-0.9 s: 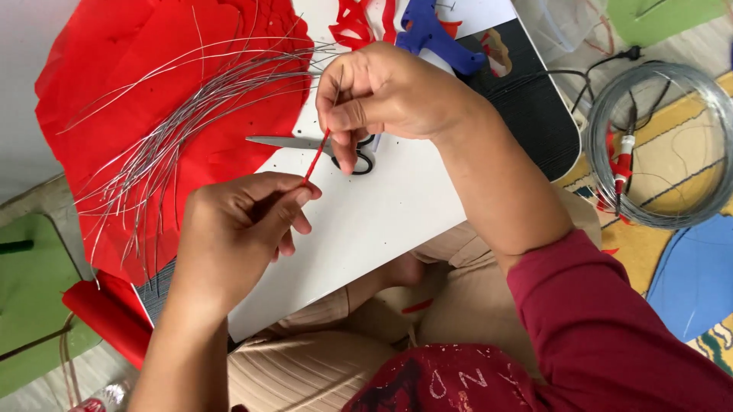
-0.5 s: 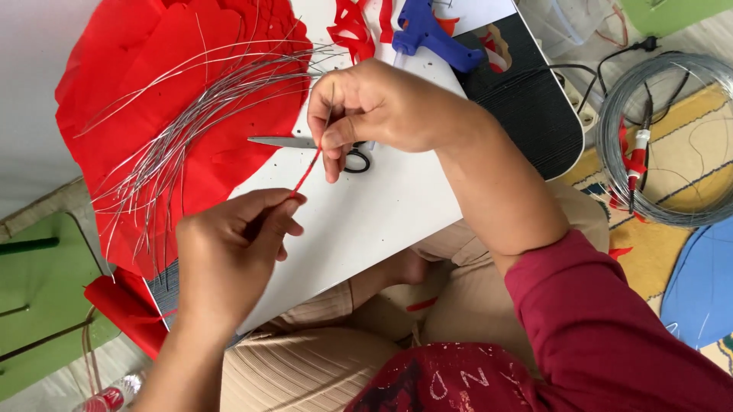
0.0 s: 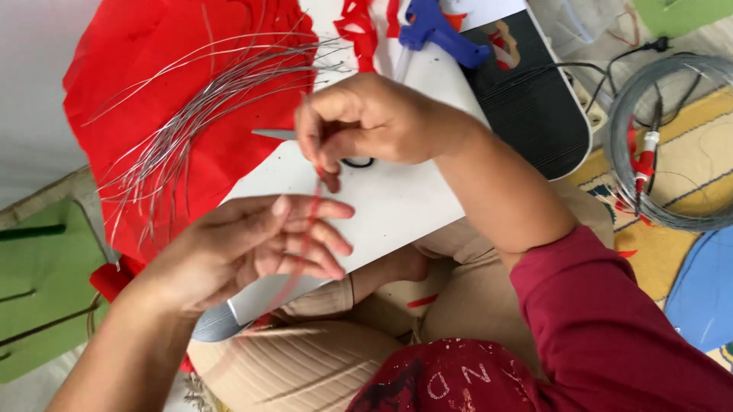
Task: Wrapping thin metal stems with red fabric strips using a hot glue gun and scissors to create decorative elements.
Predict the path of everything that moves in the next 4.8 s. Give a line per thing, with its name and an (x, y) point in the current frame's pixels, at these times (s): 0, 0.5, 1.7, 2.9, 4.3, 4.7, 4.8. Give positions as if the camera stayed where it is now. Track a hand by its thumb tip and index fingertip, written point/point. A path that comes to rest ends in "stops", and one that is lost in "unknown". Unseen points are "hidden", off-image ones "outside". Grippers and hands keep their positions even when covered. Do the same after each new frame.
red fabric-wrapped wire stem: (309, 223) (314, 215) (274, 220) (243, 224) stops
blue hot glue gun: (433, 29) (433, 29) (410, 12) (289, 82) (294, 86) (299, 82) (308, 75)
left hand: (290, 205)/(347, 211) (324, 147)/(314, 131) (269, 120)/(271, 112) (218, 113)/(225, 104) (227, 119)/(237, 111) stops
right hand: (310, 159)/(315, 163) (324, 115)/(323, 122) (407, 36)/(413, 2) (319, 119)/(311, 124) (323, 121)/(317, 121) (327, 115)/(318, 110) (333, 117)/(309, 87)

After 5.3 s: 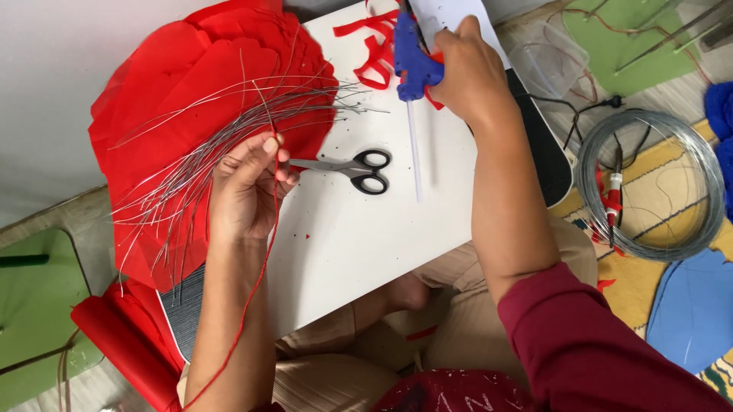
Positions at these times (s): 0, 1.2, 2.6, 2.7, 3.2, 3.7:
red fabric-wrapped wire stem: (271, 243) (292, 257) (288, 257) (289, 257) (313, 242) (346, 219)
blue hot glue gun: (412, 59) (431, 86) stops
left hand: (275, 144)/(279, 137) (281, 143)/(279, 138) (315, 176)/(321, 173) (317, 176)/(323, 174) (325, 164)/(312, 160) (340, 179)/(343, 172)
right hand: (434, 87)/(436, 62) (336, 148)/(300, 79) (319, 168)/(315, 148) (320, 167)/(323, 160) (317, 145)/(316, 149) (321, 123)/(323, 149)

